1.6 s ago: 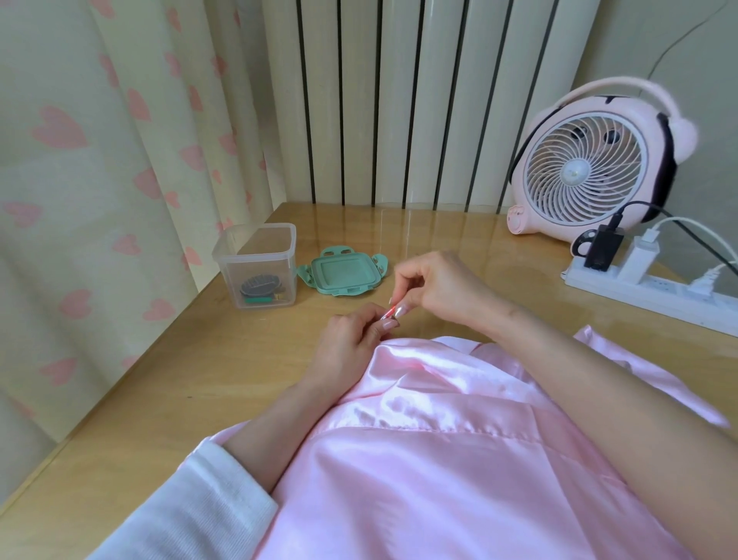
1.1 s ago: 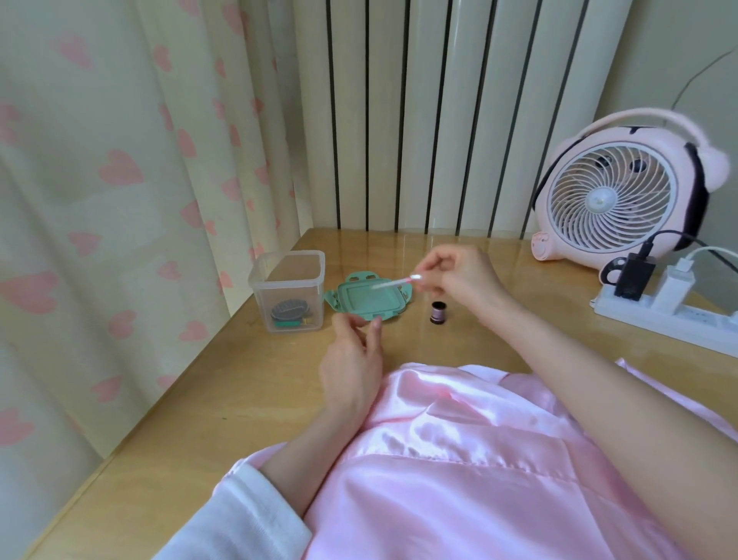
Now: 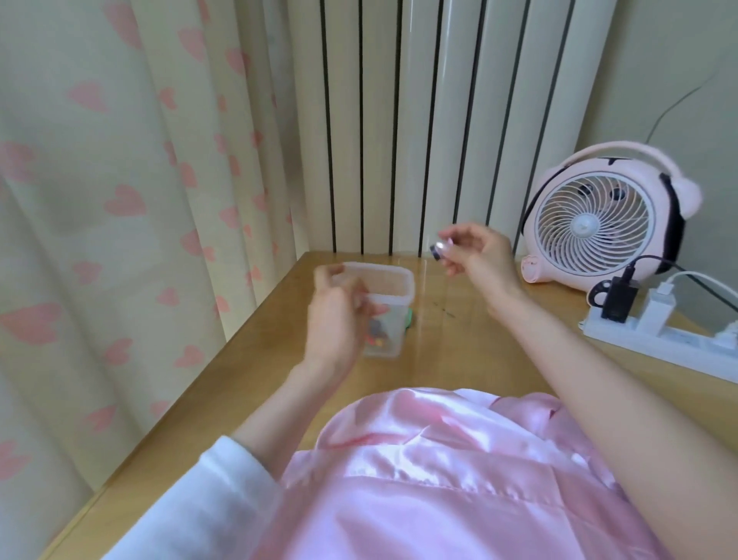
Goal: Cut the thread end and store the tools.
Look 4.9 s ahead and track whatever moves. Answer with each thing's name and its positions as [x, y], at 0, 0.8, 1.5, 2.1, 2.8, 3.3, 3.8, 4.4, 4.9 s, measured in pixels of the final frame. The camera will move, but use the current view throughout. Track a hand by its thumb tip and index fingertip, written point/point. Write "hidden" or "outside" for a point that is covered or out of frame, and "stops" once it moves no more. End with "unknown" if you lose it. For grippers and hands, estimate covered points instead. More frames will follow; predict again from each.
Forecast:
clear plastic container: [381, 309] [455, 337] [457, 341] [456, 352] [465, 357] [438, 345] [322, 310] [314, 382] [314, 382]
green snap-on lid: [409, 318] [370, 316] [462, 275] [461, 310] [463, 312] [438, 302] [320, 277] [330, 355] [330, 355]
pink satin robe: [450, 483] [450, 483] [450, 483] [450, 483] [450, 483] [450, 483] [450, 483] outside [540, 473]
left hand: [365, 304]/[368, 301] [375, 337]/[372, 328] [419, 261]/[417, 276] [421, 291]/[404, 281] [469, 339]/[433, 306] [431, 330]/[419, 292] [324, 298]/[302, 281] [424, 558]/[414, 448] [327, 310]/[329, 300]
right hand: [441, 251]/[438, 241] [478, 350]/[481, 346] [498, 283]/[495, 286] [485, 307]/[505, 313] [458, 292]/[452, 286] [430, 280]/[433, 263] [451, 344]/[449, 332] outside/[535, 478] outside

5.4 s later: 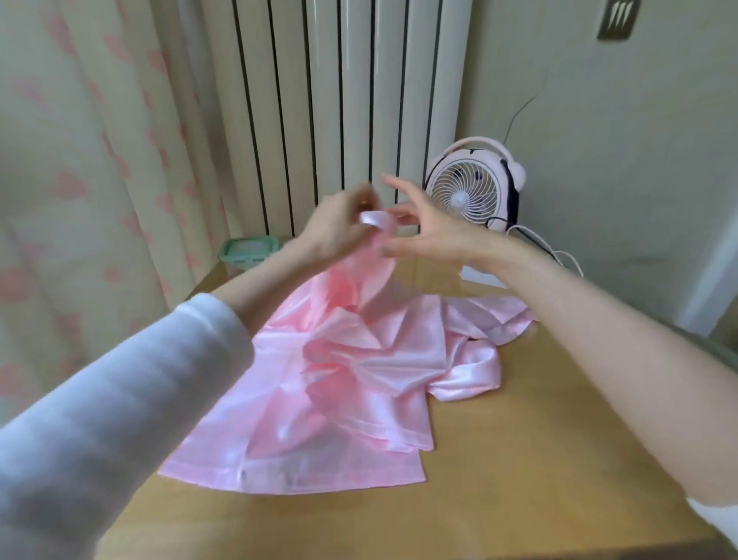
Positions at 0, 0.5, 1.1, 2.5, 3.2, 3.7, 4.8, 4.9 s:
pink satin robe: [346, 369] [385, 314] [408, 295] [404, 288] [412, 233] [404, 233] [421, 97] [416, 127]
left hand: [373, 231]/[376, 220] [357, 133]/[372, 134] [292, 162]/[301, 167] [419, 73]/[415, 82] [274, 65]/[278, 47] outside outside outside
right hand: [381, 251]/[383, 191] [459, 172]/[461, 178] [569, 185]/[576, 183] [401, 110]/[392, 79] [574, 33]/[583, 17] [493, 36]/[525, 38] outside outside

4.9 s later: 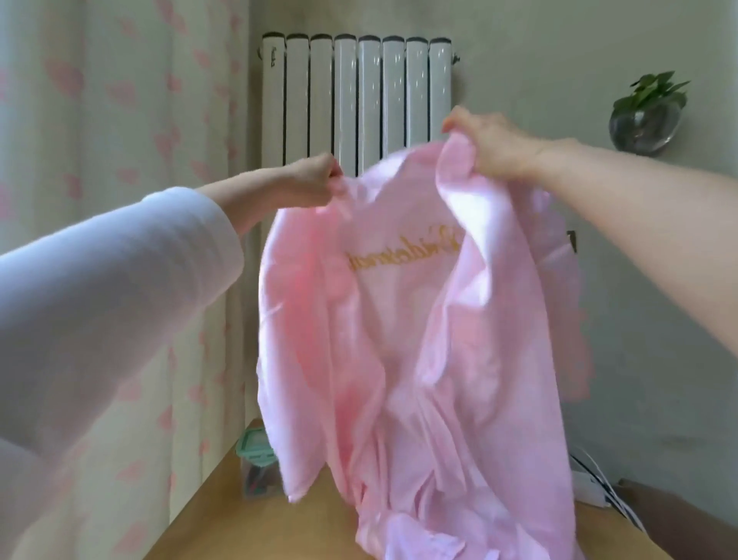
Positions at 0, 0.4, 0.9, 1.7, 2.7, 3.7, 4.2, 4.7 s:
pink satin robe: [415, 346] [428, 391] [416, 404] [441, 384] [366, 452] [395, 375] [379, 460] [394, 441]
left hand: [334, 197]/[335, 189] [342, 227]/[332, 235] [400, 197]/[413, 216] [407, 380]/[401, 385] [389, 280]/[397, 265] [369, 428]/[395, 428] [311, 406]/[310, 391] [327, 457]/[333, 457]
right hand: [473, 163]/[447, 131] [465, 222]/[470, 219] [415, 204]/[413, 216] [449, 155]/[454, 150] [416, 319]/[419, 310] [441, 274]/[424, 271] [400, 458]/[393, 477] [419, 458]/[413, 447]

